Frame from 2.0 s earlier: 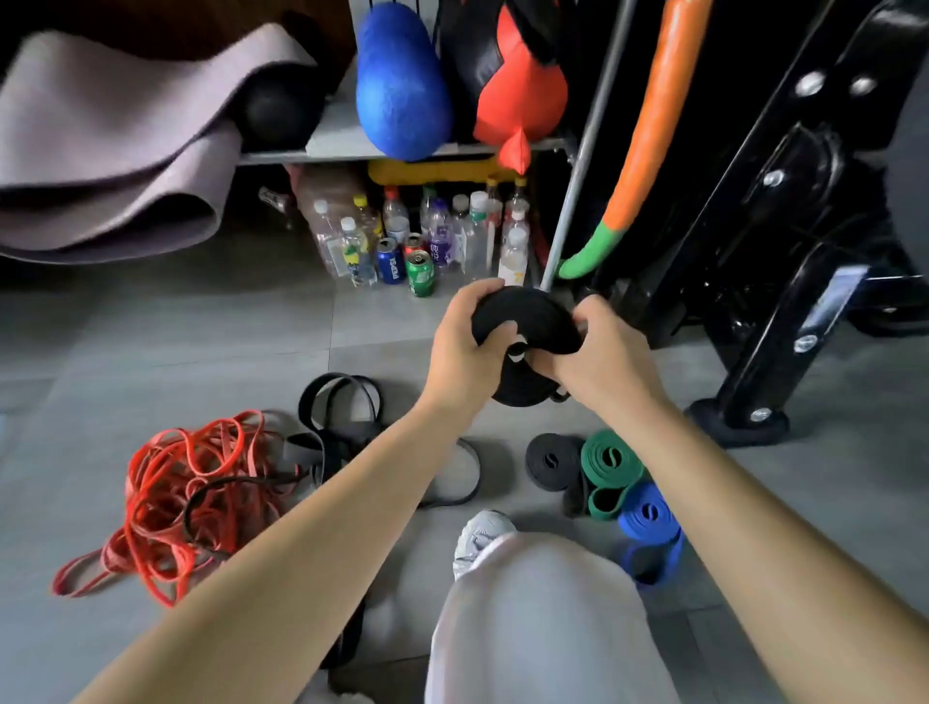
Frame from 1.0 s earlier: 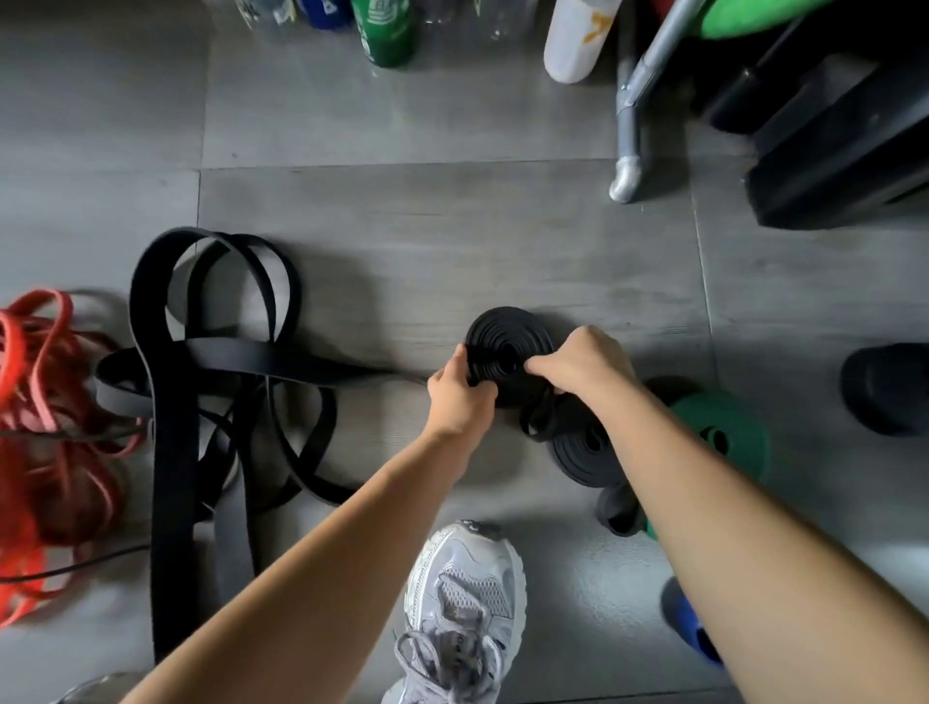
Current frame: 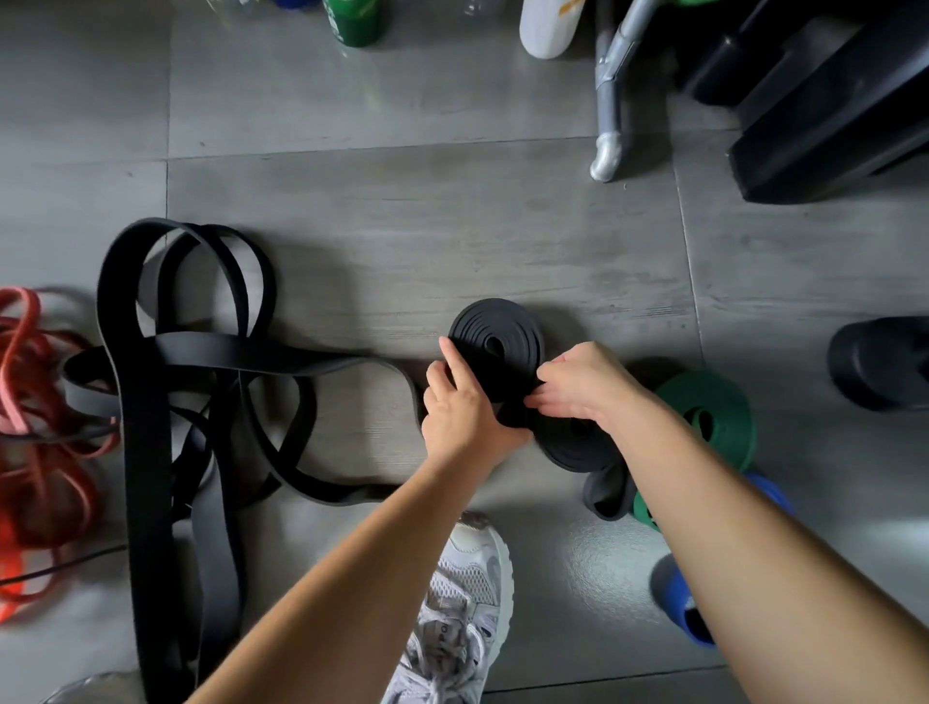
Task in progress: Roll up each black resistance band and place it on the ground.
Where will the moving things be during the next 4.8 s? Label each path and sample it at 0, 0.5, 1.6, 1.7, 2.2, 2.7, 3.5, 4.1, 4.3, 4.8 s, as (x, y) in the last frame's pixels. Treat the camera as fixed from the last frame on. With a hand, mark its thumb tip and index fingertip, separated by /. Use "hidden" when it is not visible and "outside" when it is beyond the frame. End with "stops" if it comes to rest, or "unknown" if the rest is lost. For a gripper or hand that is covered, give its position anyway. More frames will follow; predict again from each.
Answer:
coiled black resistance band: (495, 347) (502, 349) (480, 435) (478, 444) stops
wide black resistance band: (165, 392) (165, 392) (80, 416) outside hidden hidden hidden hidden hidden hidden
left hand: (532, 428)/(441, 337) (504, 414)/(451, 328) unknown
right hand: (543, 377)/(539, 382) (512, 366)/(542, 312) outside unknown

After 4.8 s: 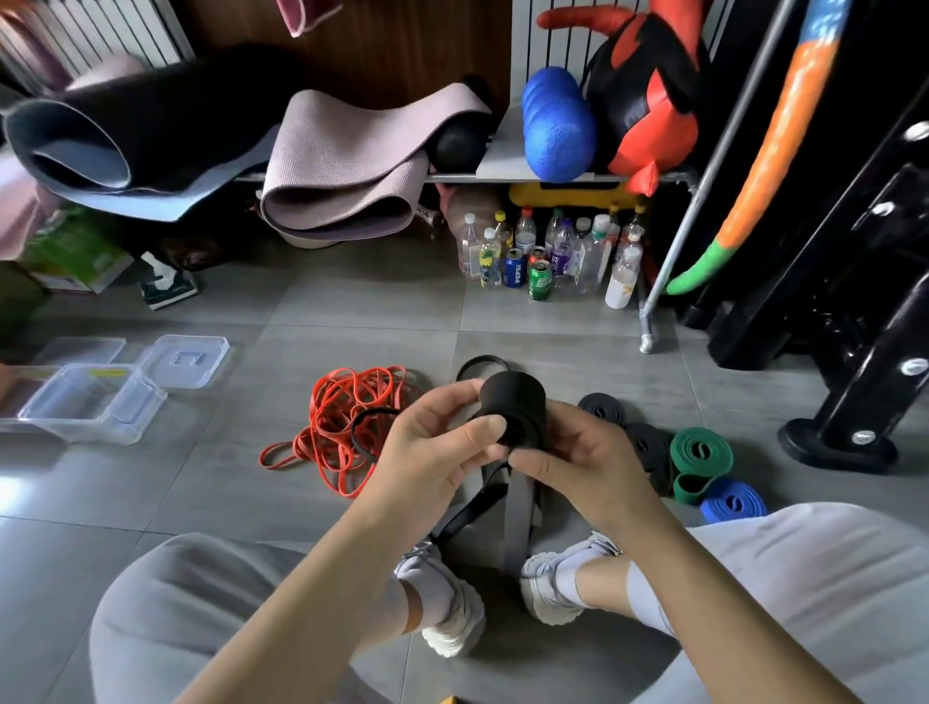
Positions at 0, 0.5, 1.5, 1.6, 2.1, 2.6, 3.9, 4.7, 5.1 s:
wide black resistance band: (511, 411) (514, 439) (517, 403) (515, 401) (509, 405) (530, 432) (518, 394) (511, 333) (523, 192)
left hand: (522, 445)/(508, 395) (511, 460)/(525, 361) (520, 436)/(516, 382) (515, 433)/(510, 389) (509, 436)/(508, 391) (515, 438)/(555, 389) (512, 402)/(498, 352) (496, 340)/(512, 271) (526, 207)/(504, 130)
right hand: (500, 467)/(508, 412) (514, 467)/(516, 445) (525, 438)/(514, 386) (517, 444)/(516, 384) (516, 445)/(514, 404) (521, 452)/(523, 434) (526, 441)/(524, 379) (533, 379)/(529, 323) (532, 244)/(542, 159)

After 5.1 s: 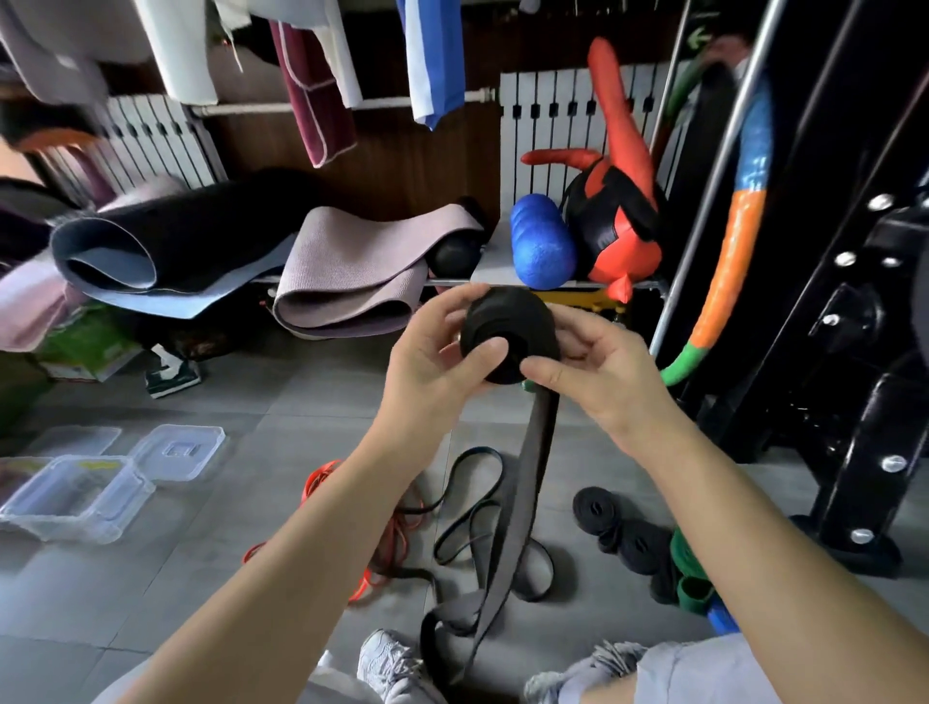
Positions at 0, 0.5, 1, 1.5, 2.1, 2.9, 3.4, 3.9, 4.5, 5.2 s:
wide black resistance band: (508, 335) (500, 399) (508, 426) (504, 407) (496, 409) (502, 414) (514, 439) (517, 419) (514, 458) (519, 469)
left hand: (511, 349)/(492, 292) (485, 400)/(499, 346) (508, 449)/(524, 388) (493, 418)/(503, 368) (489, 417)/(494, 369) (489, 424)/(495, 359) (512, 453)/(498, 380) (512, 435)/(495, 376) (509, 458)/(540, 399) (507, 486)/(548, 400)
right hand: (517, 374)/(523, 309) (509, 436)/(521, 379) (520, 462)/(510, 409) (528, 438)/(516, 375) (525, 439)/(514, 387) (526, 468)/(524, 419) (535, 462)/(530, 412) (546, 463)/(543, 401) (525, 476)/(538, 421) (537, 485)/(521, 435)

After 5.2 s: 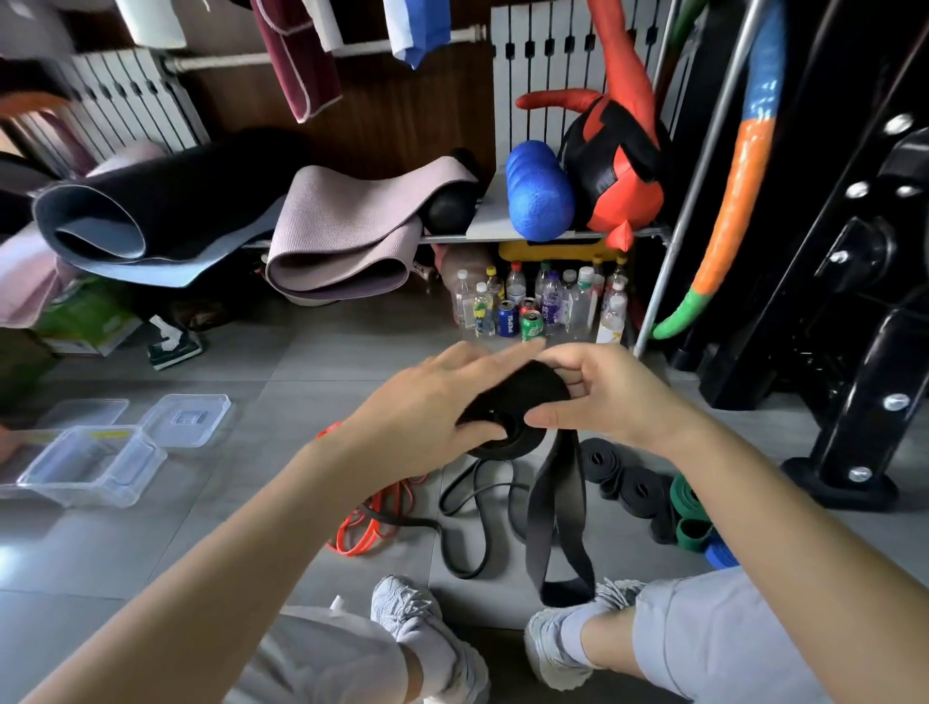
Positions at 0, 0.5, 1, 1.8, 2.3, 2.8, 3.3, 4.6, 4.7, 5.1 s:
wide black resistance band: (511, 408) (510, 378) (511, 419) (503, 417) (484, 432) (465, 397) (406, 380) (509, 391) (508, 387) (498, 362)
left hand: (499, 425)/(539, 335) (499, 390)/(474, 330) (503, 431)/(528, 360) (512, 428)/(508, 361) (488, 443)/(487, 406) (462, 405)/(461, 359) (406, 381)/(400, 342) (499, 380)/(503, 361) (505, 381)/(505, 360) (478, 346)/(483, 337)
right hand: (530, 424)/(513, 375) (534, 404)/(529, 333) (511, 428)/(513, 358) (518, 432)/(508, 386) (538, 430)/(514, 390) (537, 460)/(536, 448) (559, 459)/(577, 470) (533, 384)/(525, 351) (538, 387)/(526, 351) (525, 391)/(519, 342)

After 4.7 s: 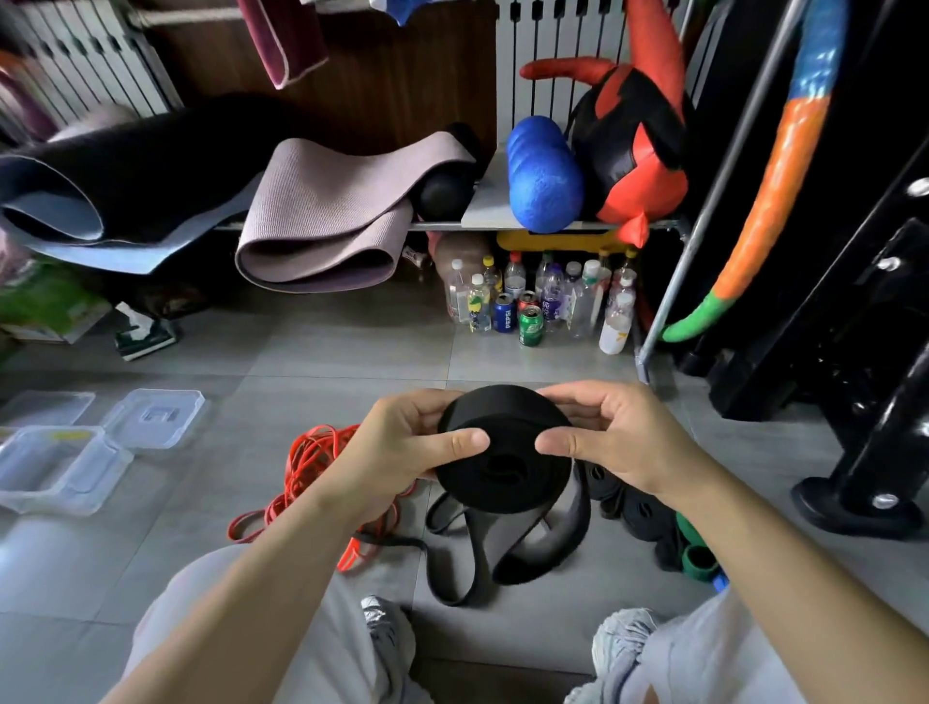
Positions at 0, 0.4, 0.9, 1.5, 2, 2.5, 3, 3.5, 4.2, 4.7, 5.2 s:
wide black resistance band: (502, 449) (490, 416) (499, 460) (493, 440) (503, 469) (485, 420) (500, 429) (558, 389) (565, 490) (546, 492) (557, 493)
left hand: (499, 441)/(500, 409) (463, 406)/(472, 379) (487, 474)/(494, 391) (491, 456)/(463, 395) (492, 469)/(504, 394) (470, 426)/(444, 360) (489, 433)/(455, 376) (544, 393)/(519, 337) (543, 486)/(545, 479) (525, 503)/(522, 487) (524, 506)/(523, 493)
right hand: (542, 452)/(528, 399) (524, 453)/(519, 385) (513, 480)/(513, 415) (531, 428)/(527, 388) (528, 443)/(535, 403) (559, 403)/(546, 378) (552, 441)/(521, 400) (562, 391)/(591, 359) (561, 489)/(593, 503) (550, 493)/(578, 491) (568, 495)/(592, 492)

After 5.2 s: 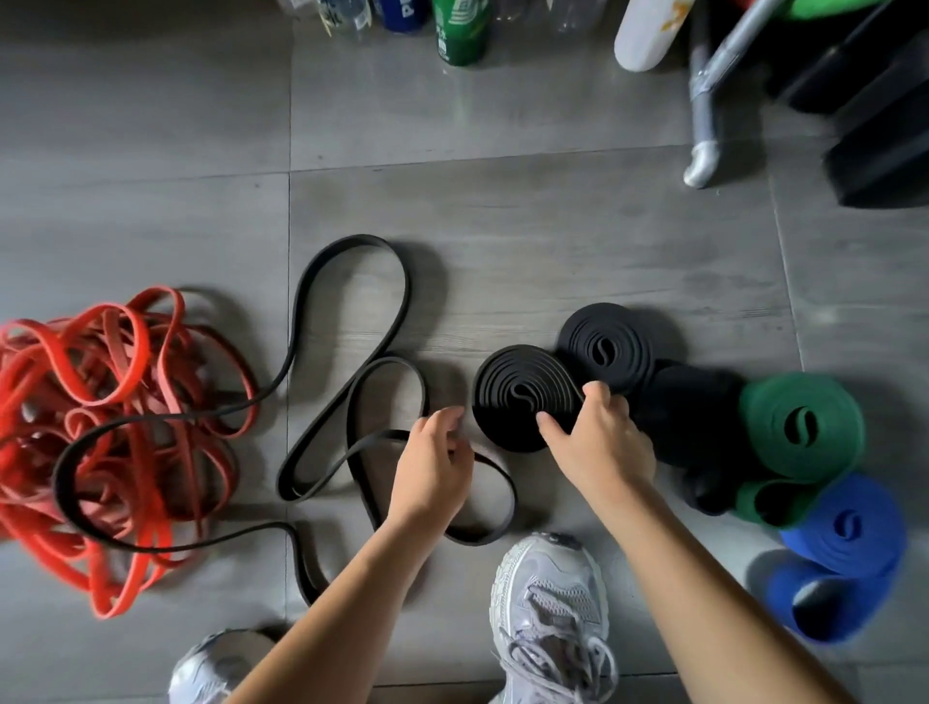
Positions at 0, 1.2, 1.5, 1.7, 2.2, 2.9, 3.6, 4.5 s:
wide black resistance band: (524, 398) (518, 510) stops

